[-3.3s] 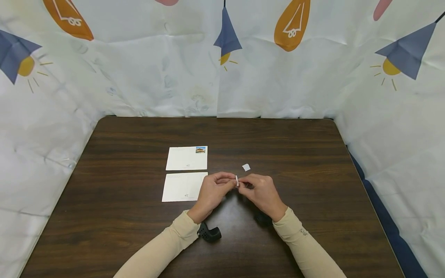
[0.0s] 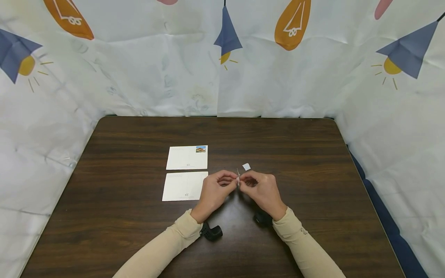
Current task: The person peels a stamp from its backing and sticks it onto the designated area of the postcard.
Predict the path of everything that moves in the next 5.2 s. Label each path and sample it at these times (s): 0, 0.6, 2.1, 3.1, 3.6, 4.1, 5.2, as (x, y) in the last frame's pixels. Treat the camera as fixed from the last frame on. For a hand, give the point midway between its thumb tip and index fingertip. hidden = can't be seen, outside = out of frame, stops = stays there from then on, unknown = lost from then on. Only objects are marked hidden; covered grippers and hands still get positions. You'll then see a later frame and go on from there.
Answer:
white rectangular stamp backing paper: (238, 177) (239, 175) (240, 178) (242, 175) (244, 174) (246, 176) (252, 176)
right hand: (234, 183) (235, 184) (235, 183) (238, 179) (239, 180) (242, 178) (253, 175)

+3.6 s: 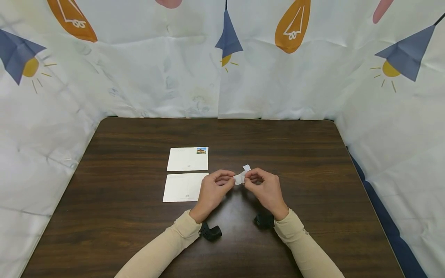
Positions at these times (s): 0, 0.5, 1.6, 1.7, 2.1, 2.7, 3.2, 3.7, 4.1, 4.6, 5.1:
white rectangular stamp backing paper: (245, 175) (247, 177) (253, 177) (253, 177) (256, 177) (258, 183) (256, 185) stops
right hand: (239, 180) (242, 179) (253, 176) (254, 176) (256, 177) (257, 181) (255, 181) (247, 187) (246, 187) stops

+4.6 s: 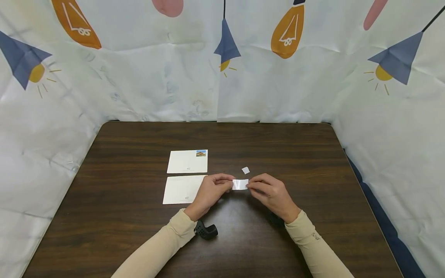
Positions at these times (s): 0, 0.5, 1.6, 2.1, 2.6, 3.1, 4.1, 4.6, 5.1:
blue postage stamp: (240, 185) (239, 183) (237, 177) (230, 177) (222, 173) (212, 173) (199, 178) stops
left hand: (227, 183) (226, 181) (216, 178) (202, 177) (182, 177) (167, 183) (164, 190) (164, 190) unknown
right hand: (241, 190) (241, 188) (239, 179) (231, 177) (221, 173) (211, 172) (197, 176) stops

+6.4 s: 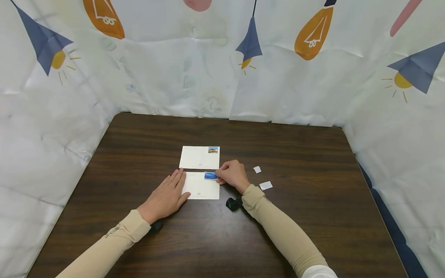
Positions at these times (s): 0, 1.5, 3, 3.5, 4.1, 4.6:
right hand: (210, 175) (209, 177) (210, 176) (210, 174) (196, 179) (193, 193)

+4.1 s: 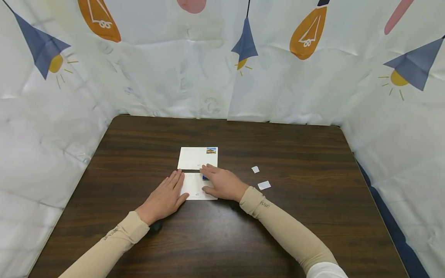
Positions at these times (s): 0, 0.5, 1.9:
right hand: (194, 180) (191, 194) (197, 195)

